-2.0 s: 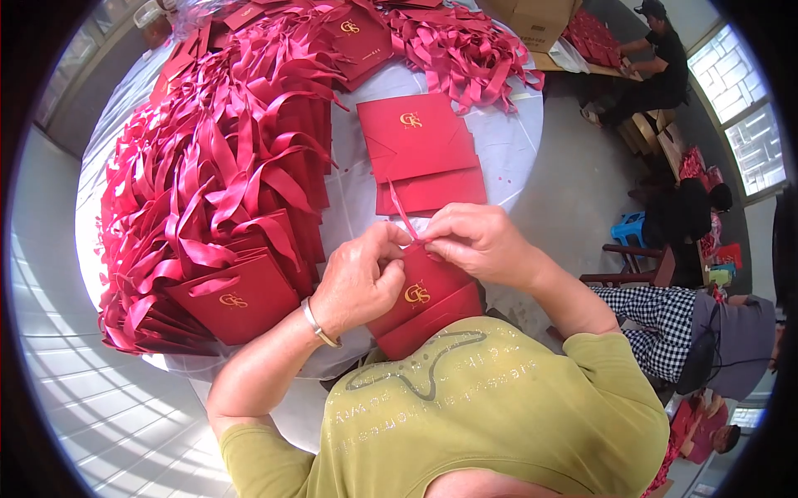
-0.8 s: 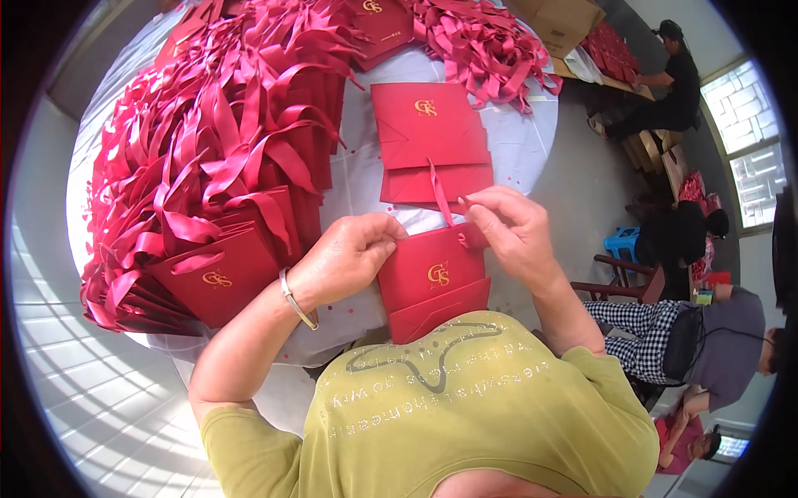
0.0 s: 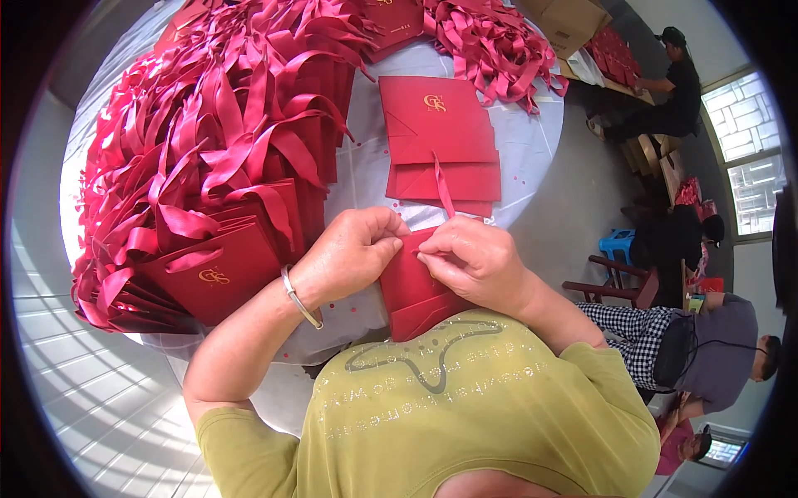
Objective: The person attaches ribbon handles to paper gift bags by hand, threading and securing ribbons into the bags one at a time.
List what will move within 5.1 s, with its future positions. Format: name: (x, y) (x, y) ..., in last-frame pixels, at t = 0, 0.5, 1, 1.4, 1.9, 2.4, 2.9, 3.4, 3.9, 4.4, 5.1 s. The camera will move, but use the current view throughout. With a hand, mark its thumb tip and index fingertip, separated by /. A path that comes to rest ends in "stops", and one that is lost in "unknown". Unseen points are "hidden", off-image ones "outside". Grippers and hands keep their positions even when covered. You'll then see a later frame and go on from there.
red paper gift bag: (424, 291) (419, 298) (435, 285) (441, 281) (444, 283) (443, 280) (444, 281) stops
pink satin ribbon: (446, 199) (442, 207) (442, 257) (469, 266) (463, 271) (464, 276) (466, 288) (470, 281) (469, 256) (479, 268) (435, 215)
left hand: (395, 243)/(400, 241) (392, 245)/(399, 244) (396, 249)/(402, 238) (407, 268)/(418, 247) (412, 264)/(423, 253) (407, 261)/(416, 254) (402, 269)/(420, 256) (416, 282)/(435, 253) (418, 266)/(422, 259) (423, 283)/(429, 264) (418, 276)/(417, 252)
right hand: (431, 255)/(429, 247) (420, 258)/(428, 260) (451, 209)/(442, 198) (488, 214)/(481, 210) (488, 241)/(483, 233) (505, 242)/(494, 235) (505, 265)/(495, 261) (492, 258)/(486, 254) (443, 221)/(429, 216) (424, 260)/(413, 255) (426, 157)/(429, 151)

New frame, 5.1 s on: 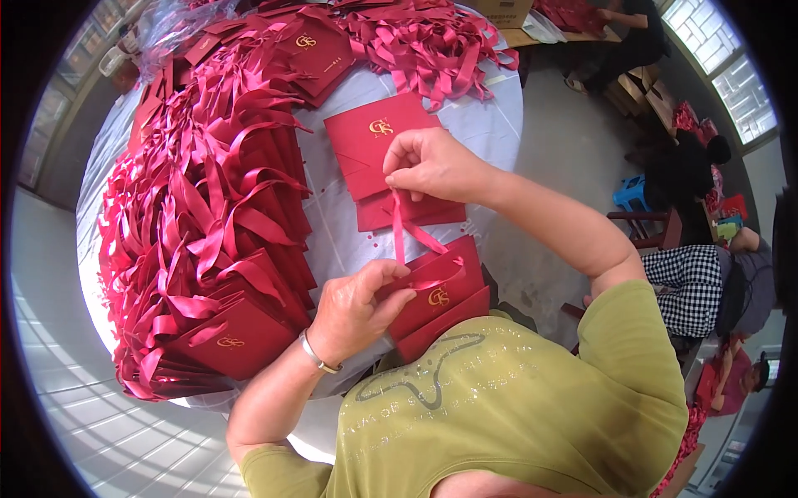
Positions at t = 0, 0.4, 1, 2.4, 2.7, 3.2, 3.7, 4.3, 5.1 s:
left hand: (409, 295)/(401, 274) (413, 302)/(403, 275) (408, 298)/(400, 271) (412, 297)/(415, 272) (416, 300)/(418, 272) (414, 302)/(416, 274) (416, 303)/(417, 277) (415, 305)/(413, 276) (414, 310)/(415, 287)
right hand: (386, 183)/(388, 175) (384, 211)/(384, 202) (421, 203)/(422, 200) (399, 201)/(389, 193) (395, 210)/(387, 199) (401, 211)/(399, 201) (410, 209)/(411, 199) (400, 204)/(399, 192) (392, 181)/(395, 176)

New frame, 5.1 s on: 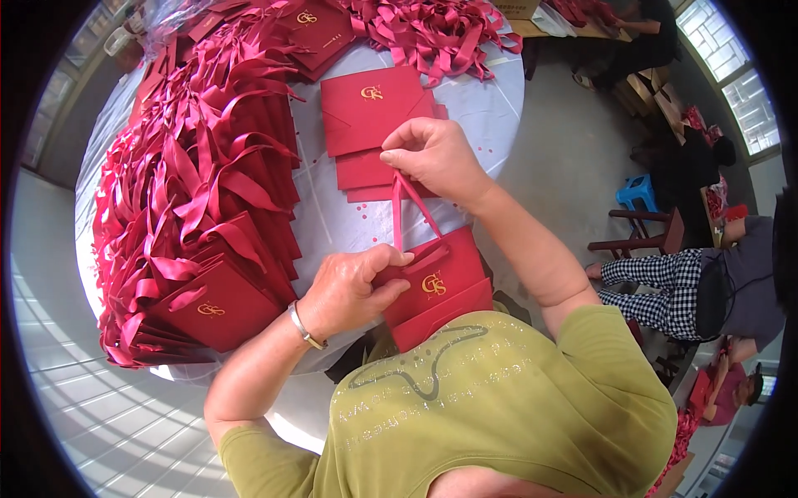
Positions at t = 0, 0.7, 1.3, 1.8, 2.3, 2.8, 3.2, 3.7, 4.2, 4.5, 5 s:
red paper gift bag: (435, 286) (436, 287) (437, 273) (401, 185) (393, 209) (388, 244) (398, 248) stops
pink satin ribbon: (405, 212) (402, 208) (400, 200) (368, 175) (339, 153) (337, 163) (332, 163) (329, 166) stops
pink satin ribbon: hidden hidden hidden hidden hidden hidden hidden hidden (463, 49) (446, 86) (465, 109)
left hand: (401, 287)/(402, 262) (404, 280)/(403, 251) (380, 259)/(378, 234) (330, 214)/(345, 204) (350, 229)/(297, 184) (373, 242)/(356, 193) (381, 247)/(373, 201) (378, 250)/(370, 207) stops
right hand: (385, 153)/(388, 149) (432, 145)/(430, 139) (474, 237)/(477, 235) (391, 239)/(393, 222) (440, 202)/(458, 174) (437, 248)/(445, 221) (463, 77)/(468, 73) (466, 32)/(481, 43) (464, 47)/(461, 48) (457, 102)/(457, 98) (457, 62)/(474, 73)

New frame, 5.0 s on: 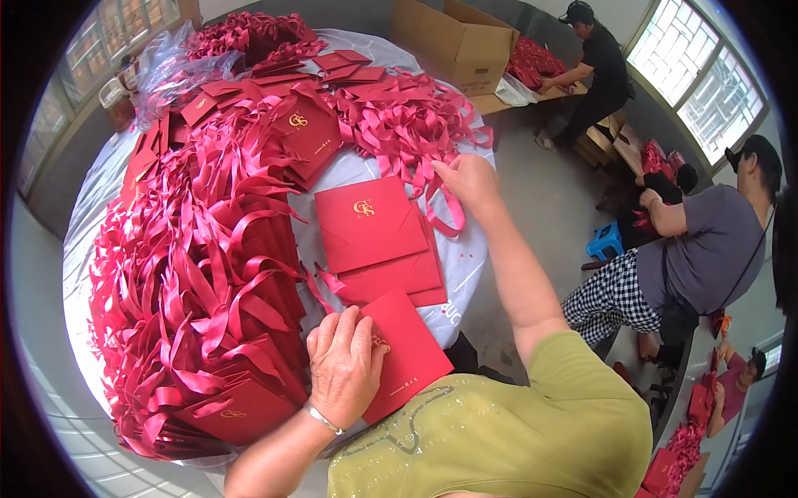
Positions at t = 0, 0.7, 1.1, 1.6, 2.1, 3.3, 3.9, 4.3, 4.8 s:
red paper gift bag: (394, 351) (392, 357) (390, 359) (392, 360) (392, 362) (396, 365) (398, 371) stops
pink satin ribbon: (327, 281) (329, 285) (335, 290) (337, 291) (337, 291) (345, 293) (337, 297) (344, 301) (341, 303)
pink satin ribbon: (444, 209) (464, 186) (453, 232) (456, 241) (455, 246) (431, 323) (441, 316) (376, 305) (433, 338)
left hand: (378, 352)/(368, 320) (368, 332)/(358, 309) (361, 328)/(356, 313) (367, 328)/(360, 316) (368, 328)/(360, 317) (379, 332)/(374, 322) (388, 339)/(382, 325) (396, 337)/(384, 331) (396, 334)/(385, 324)
right hand: (436, 164)/(451, 173) (480, 149)/(479, 144) (421, 292)/(416, 285) (398, 317)/(390, 308) (396, 318)/(393, 313) (386, 308)/(380, 303) (391, 326)/(381, 322) (345, 269)/(344, 265) (328, 263)/(325, 256)

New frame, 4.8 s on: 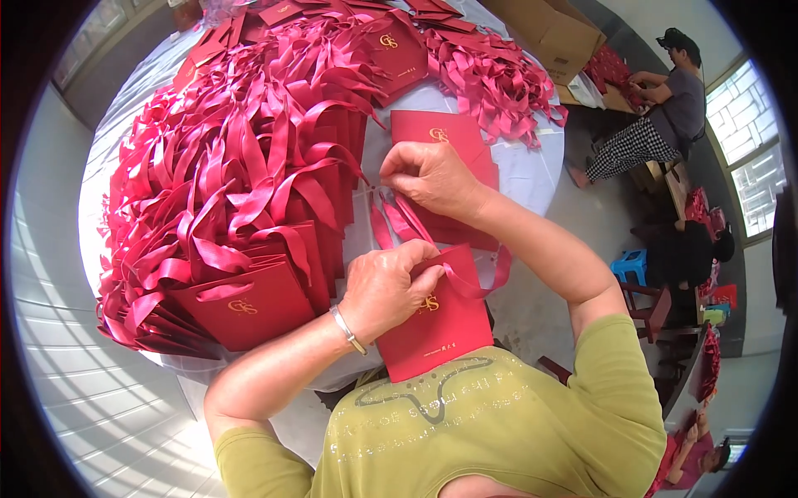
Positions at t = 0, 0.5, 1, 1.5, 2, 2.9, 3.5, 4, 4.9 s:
pink satin ribbon: (393, 222) (390, 222) (389, 220) (387, 222) (385, 227) (385, 228) (405, 217) (391, 217) (385, 207)
pink satin ribbon: (474, 286) (473, 284) (473, 286) (473, 283) (473, 285) (471, 278) (488, 273) (516, 290) (424, 228)
left hand: (442, 269)/(432, 257) (441, 269)/(433, 255) (441, 272)/(436, 254) (442, 272)/(437, 255) (442, 271)/(436, 254) (442, 271)/(437, 257) (440, 267)/(421, 257) (419, 262)/(405, 256) (412, 258)/(415, 231)
right hand: (388, 180)/(387, 173) (408, 178)/(413, 173) (398, 192)/(414, 187) (401, 200)/(407, 190) (388, 197)/(402, 189) (383, 185)/(393, 189) (482, 304)/(488, 279) (533, 330)/(518, 293) (443, 260)/(441, 253)

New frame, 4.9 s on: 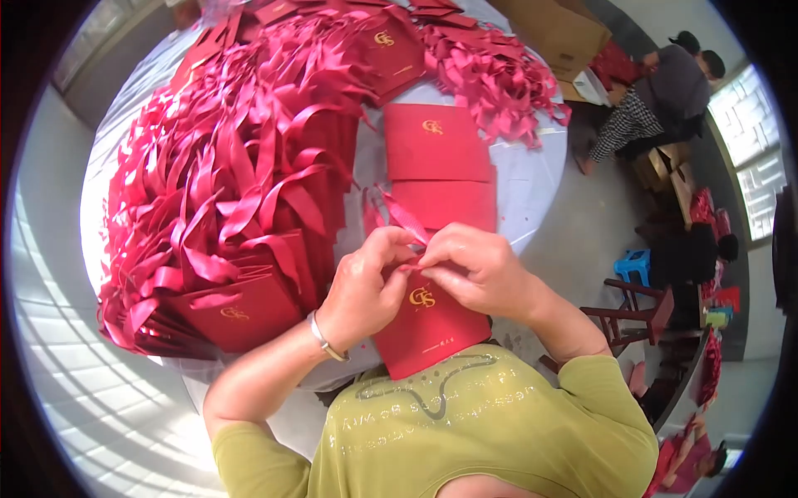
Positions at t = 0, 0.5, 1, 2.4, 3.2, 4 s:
red paper gift bag: (428, 311) (439, 301) (443, 298) (440, 311) (442, 312) (453, 309)
pink satin ribbon: (375, 215) (386, 227) (390, 227) (391, 230) (386, 228) (380, 230)
pink satin ribbon: (414, 237) (432, 233) (435, 227) (432, 216) (429, 213) (465, 305)
left hand: (403, 267)/(405, 239) (395, 267)/(402, 253) (385, 269)/(405, 248) (400, 268)/(403, 261) (400, 272)/(404, 266) (415, 297)/(399, 283)
right hand: (433, 270)/(430, 264) (451, 257)/(453, 246) (458, 253)/(462, 244) (426, 275)/(431, 273) (414, 275)/(422, 266) (409, 291)/(398, 279)

